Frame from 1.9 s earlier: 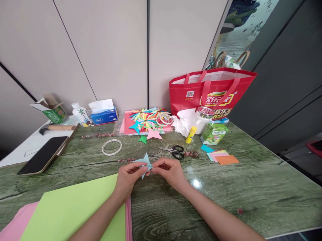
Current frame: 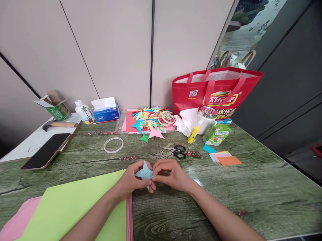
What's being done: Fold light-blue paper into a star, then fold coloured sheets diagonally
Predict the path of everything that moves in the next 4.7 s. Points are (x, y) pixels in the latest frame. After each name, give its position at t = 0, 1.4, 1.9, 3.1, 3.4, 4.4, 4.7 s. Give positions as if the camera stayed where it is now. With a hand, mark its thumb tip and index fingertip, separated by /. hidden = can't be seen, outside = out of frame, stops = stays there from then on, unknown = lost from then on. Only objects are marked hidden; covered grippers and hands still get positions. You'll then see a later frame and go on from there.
light-blue paper star: (145, 173) (148, 171) (148, 170) (152, 170) (152, 173) (149, 166) (149, 167)
left hand: (155, 183)/(150, 172) (155, 173)/(151, 174) (154, 172)/(151, 174) (151, 164)/(157, 173) (155, 172)/(156, 177) (150, 163)/(150, 170) (150, 164)/(152, 168)
right hand: (152, 181)/(153, 181) (153, 175)/(156, 171) (153, 173)/(153, 167) (153, 166)/(158, 170) (152, 168)/(155, 171) (152, 169)/(153, 168) (152, 169)/(155, 170)

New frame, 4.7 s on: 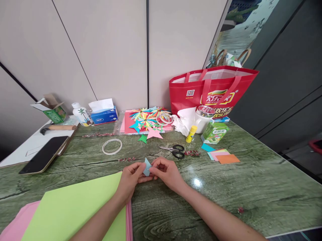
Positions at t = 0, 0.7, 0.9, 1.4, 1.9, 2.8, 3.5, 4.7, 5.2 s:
left hand: (148, 165)/(150, 169) (148, 165)/(149, 171) (148, 165)/(148, 171) (147, 164)/(147, 169) (149, 166)/(147, 172) (150, 168)/(145, 172) (149, 166)/(146, 179) (150, 166)/(147, 177) (154, 173)/(152, 184)
right hand: (150, 170)/(154, 171) (152, 170)/(154, 167) (151, 169)/(153, 168) (150, 170)/(149, 166) (150, 169)/(152, 169) (149, 168)/(150, 170) (149, 166)/(153, 172) stops

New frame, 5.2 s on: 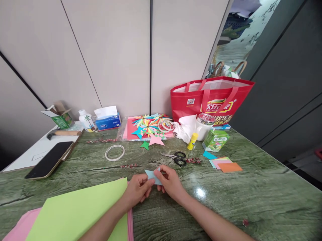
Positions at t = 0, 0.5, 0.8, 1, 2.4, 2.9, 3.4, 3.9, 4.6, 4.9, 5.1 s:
light-blue paper star: (153, 177) (150, 169) (150, 169) (151, 168) (151, 150) (153, 133) (150, 130) (147, 111) (147, 121) stops
pink paper star: (156, 140) (156, 140) (156, 140) (156, 140) (156, 140) (153, 141) hidden hidden (147, 125) stops
lime-green paper sheet: (81, 215) (81, 215) (81, 215) (81, 215) (81, 215) (81, 215) (81, 215) (81, 215) (97, 207) (99, 213) (129, 202)
stack of coloured sheets with pink top: (84, 224) (84, 224) (84, 224) (84, 224) (84, 224) (84, 224) (84, 224) (84, 224) (96, 218) (97, 227) (128, 215)
left hand: (157, 180)/(154, 191) (149, 171)/(146, 184) (150, 172)/(148, 183) (150, 171)/(148, 181) (129, 161)/(133, 163) (132, 155)/(137, 160) (141, 144)/(144, 151) (142, 141)/(146, 146) (85, 184)/(80, 185) (93, 193)/(84, 191) (111, 194)/(106, 189)
right hand: (153, 171)/(158, 178) (151, 174)/(154, 177) (153, 174)/(156, 177) (155, 168)/(157, 175) (149, 153)/(154, 161) (158, 147)/(157, 140) (154, 137)/(150, 133) (151, 118)/(147, 113) (152, 186)/(153, 181) (137, 201)/(136, 195) (160, 202)/(157, 190)

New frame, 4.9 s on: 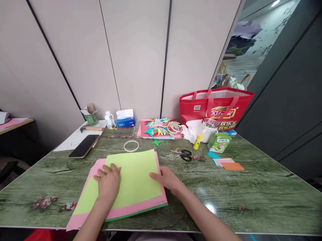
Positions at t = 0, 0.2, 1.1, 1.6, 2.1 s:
lime-green paper sheet: (125, 179) (145, 178) (167, 178) (166, 179) (176, 171)
stack of coloured sheets with pink top: (125, 186) (145, 185) (169, 186) (166, 187) (166, 187)
left hand: (118, 169)/(111, 168) (130, 172)/(127, 169) (145, 196)/(144, 179) (134, 181)/(130, 170) (145, 196)/(144, 187)
right hand: (151, 176)/(151, 173) (169, 182)/(166, 174) (174, 197)/(170, 183) (163, 194)/(162, 190) (183, 185)/(178, 177)

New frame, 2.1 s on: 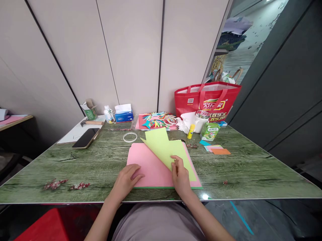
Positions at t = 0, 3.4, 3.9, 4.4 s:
lime-green paper sheet: (169, 153) (223, 159) (223, 158) (222, 156)
left hand: (142, 175)/(141, 169) (146, 170)/(155, 160) (143, 186)/(159, 175) (149, 193)/(149, 186)
right hand: (174, 164)/(171, 159) (236, 157)/(234, 150) unknown

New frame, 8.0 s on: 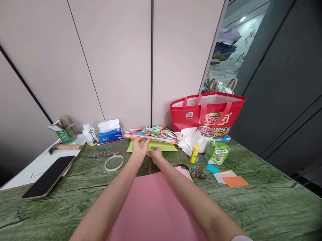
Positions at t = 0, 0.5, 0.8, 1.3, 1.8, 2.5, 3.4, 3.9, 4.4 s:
stack of coloured sheets with pink top: (153, 210) (153, 210) (153, 210) (156, 213) (153, 212) (150, 217) (143, 201) stops
left hand: (142, 138)/(141, 136) (143, 140)/(142, 138) (146, 149)/(145, 148) (144, 208)/(147, 195) (119, 190)/(118, 182) (115, 179)/(118, 172) (127, 140)/(126, 139) (131, 141)/(131, 142) (132, 137)/(132, 138)

